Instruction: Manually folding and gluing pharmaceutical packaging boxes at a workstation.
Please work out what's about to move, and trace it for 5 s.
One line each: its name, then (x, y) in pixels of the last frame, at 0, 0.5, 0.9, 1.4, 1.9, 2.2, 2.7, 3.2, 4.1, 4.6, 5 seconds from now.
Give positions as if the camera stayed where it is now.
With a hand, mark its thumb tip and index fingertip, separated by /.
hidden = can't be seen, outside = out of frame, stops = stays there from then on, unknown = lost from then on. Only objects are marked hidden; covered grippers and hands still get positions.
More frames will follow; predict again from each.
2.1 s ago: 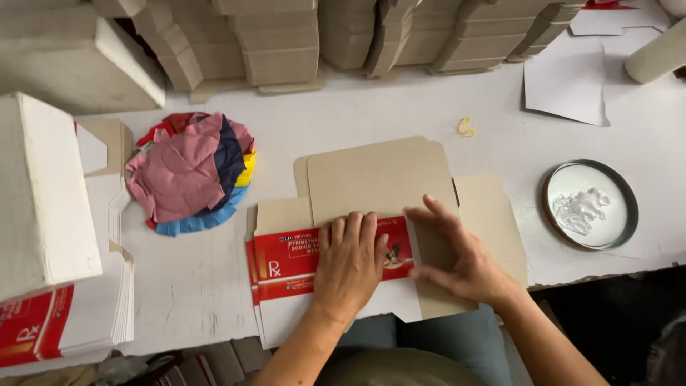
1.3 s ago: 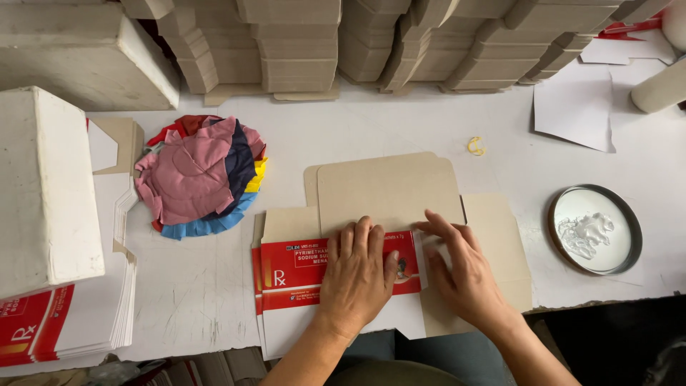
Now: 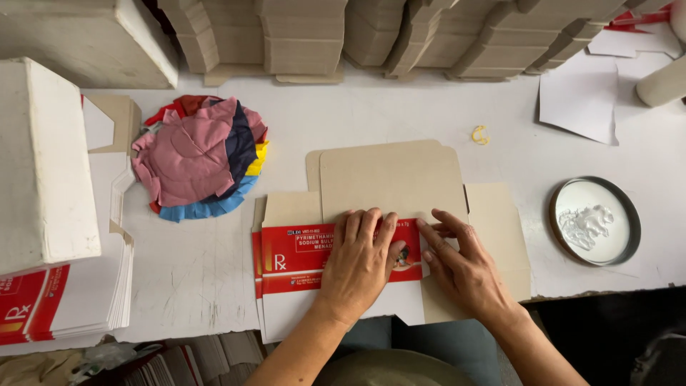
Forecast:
multicolored cloth pad: (199, 158) (199, 158) (199, 158) (199, 158) (199, 158) (199, 158) (199, 158) (199, 158) (269, 175) (355, 277) (333, 310)
red and white flat carton: (389, 234) (389, 234) (389, 234) (389, 234) (389, 234) (391, 236) (373, 236) stops
left hand: (403, 244)/(391, 215) (407, 243)/(393, 215) (406, 243)/(392, 213) (402, 244)/(393, 213) (403, 247)/(392, 213) (403, 247)/(393, 213) (404, 246)/(395, 212) (359, 251)/(342, 215) (287, 176)/(292, 165) (408, 285)/(404, 267) (344, 276)/(354, 265)
right hand: (426, 251)/(420, 223) (428, 311)/(424, 279) (431, 323)/(433, 285) (526, 271)/(551, 235) (512, 273)/(550, 229) (498, 296)/(541, 252) (445, 254)/(459, 208) (415, 260)/(447, 196) (438, 243)/(448, 196) stops

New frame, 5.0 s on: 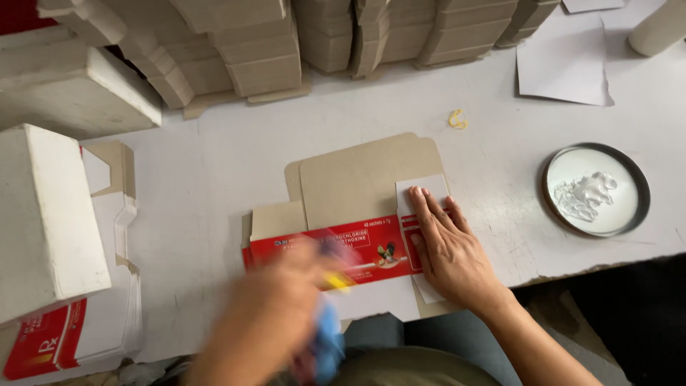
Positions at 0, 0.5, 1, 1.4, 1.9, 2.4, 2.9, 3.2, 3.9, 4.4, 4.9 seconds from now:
multicolored cloth pad: (319, 311) (197, 189) stops
red and white flat carton: (352, 234) (345, 247) (345, 247) hidden hidden hidden hidden hidden hidden hidden hidden
red and white flat carton: hidden hidden outside (343, 249) (364, 229) (373, 224) (374, 226) (362, 231) (367, 223) stops
left hand: (320, 278)/(332, 266) (415, 273)/(395, 222) (415, 270)/(396, 220) (387, 247)/(369, 205) (239, 213)/(229, 182) (338, 262)/(300, 214) (335, 267)/(293, 215) (368, 222)/(356, 195) (379, 223)/(364, 199) (384, 220)/(369, 200) (390, 222)/(376, 199)
right hand: (417, 235)/(419, 188) (422, 240)/(416, 181) outside (432, 307)/(429, 241) (414, 261)/(409, 215) (409, 277)/(420, 211) (406, 276)/(413, 214) (389, 277)/(398, 218) (547, 220)/(576, 185) (544, 225)/(561, 216) (419, 229)/(404, 203)

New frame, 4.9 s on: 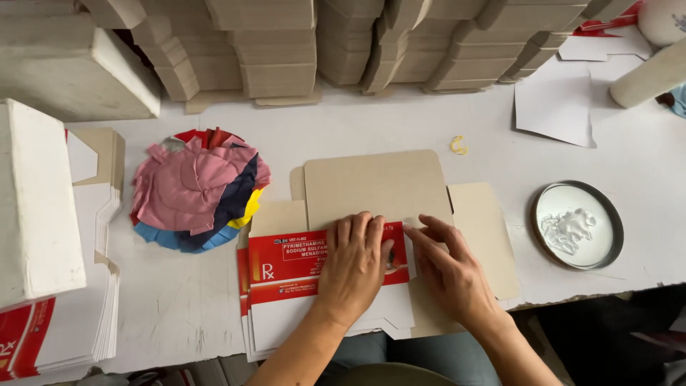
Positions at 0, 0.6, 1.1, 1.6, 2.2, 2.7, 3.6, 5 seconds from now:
red and white flat carton: (377, 244) (377, 244) (377, 244) (377, 244) (387, 239) (361, 245) (360, 243) (355, 253)
left hand: (392, 243)/(379, 219) (392, 242)/(379, 219) (394, 244)/(380, 220) (394, 244)/(381, 221) (389, 246)/(382, 228) (393, 248)/(385, 226) (399, 251)/(385, 223) (412, 282)/(398, 219)
right hand: (421, 252)/(410, 226) (431, 270)/(409, 245) (437, 302)/(415, 278) (466, 297)/(460, 275) (539, 281)/(574, 263) (425, 266)/(429, 228) (392, 298)/(428, 211) outside

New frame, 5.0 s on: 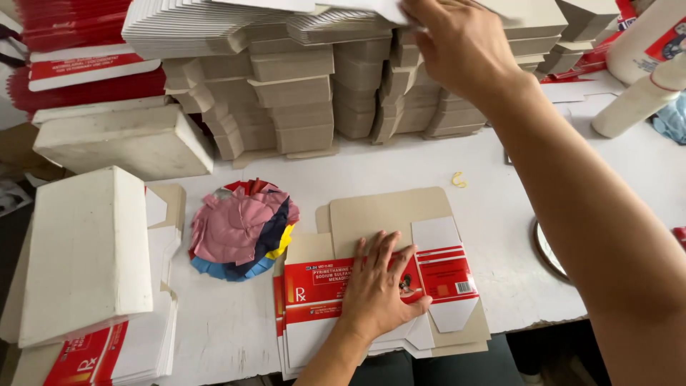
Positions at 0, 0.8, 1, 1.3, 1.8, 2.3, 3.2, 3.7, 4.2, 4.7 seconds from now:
red and white flat carton: (359, 6) (395, 265) (397, 268) (396, 262) (397, 268) (394, 269) (394, 269) (394, 269) (392, 268) (378, 274)
left hand: (428, 300)/(411, 243) (309, 248)/(302, 223) (284, 239)/(285, 222) (347, 276)/(328, 241) (369, 272)/(365, 242) (404, 264)/(394, 251) (407, 264)/(396, 252) (408, 266)/(397, 253) (406, 271)/(394, 255) (404, 272)/(393, 259)
right hand: (420, 34)/(409, 3) (422, 302)/(432, 247) (421, 304)/(436, 247) (421, 308)/(432, 246) (419, 313)/(433, 249) (432, 293)/(431, 255) (436, 341)/(429, 305) (479, 315)/(493, 279) (516, 305)/(540, 256) (439, 282)/(430, 246)

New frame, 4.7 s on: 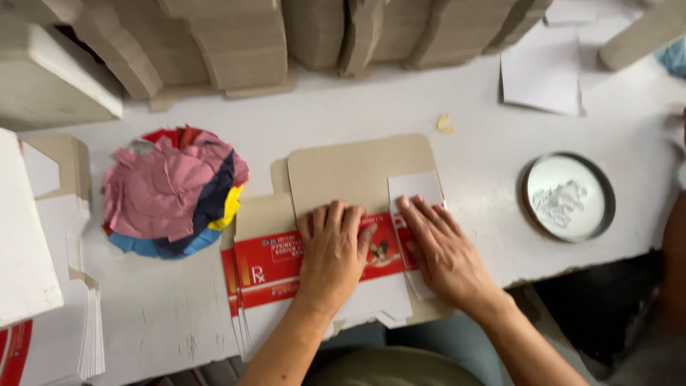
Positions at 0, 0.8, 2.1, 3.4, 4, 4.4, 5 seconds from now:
left hand: (376, 230)/(362, 215) (381, 231)/(357, 211) (349, 232)/(340, 202) (318, 254)/(280, 209) (403, 270)/(384, 209) (410, 271)/(388, 210) (382, 249)/(360, 214)
right hand: (414, 238)/(406, 199) (382, 278)/(412, 194) (408, 245)/(416, 193) (382, 275)/(404, 198) (406, 250)/(414, 190) outside (426, 327)/(415, 245)

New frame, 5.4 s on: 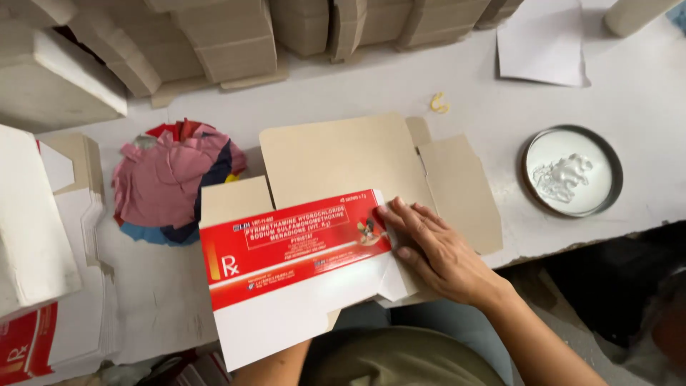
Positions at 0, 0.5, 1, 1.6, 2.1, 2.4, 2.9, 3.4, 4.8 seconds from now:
red and white flat carton: (343, 223) (367, 209) (366, 209) (356, 211) (356, 211) (356, 211) (356, 211) (356, 211) (347, 216)
left hand: (267, 211)/(265, 180) (267, 229)/(248, 193) (306, 240)/(255, 197) (360, 193)/(352, 184) (365, 194)/(351, 199) (367, 193)/(351, 197) (373, 196)/(364, 193) (378, 198)/(369, 192) (376, 204)/(369, 189)
right hand: (397, 252)/(394, 198) (393, 263)/(403, 195) (391, 270)/(406, 196) (449, 246)/(488, 193) (529, 208)/(565, 173) (527, 212)/(558, 188) (427, 224)/(422, 201) (407, 219)/(388, 194) (444, 255)/(456, 197)

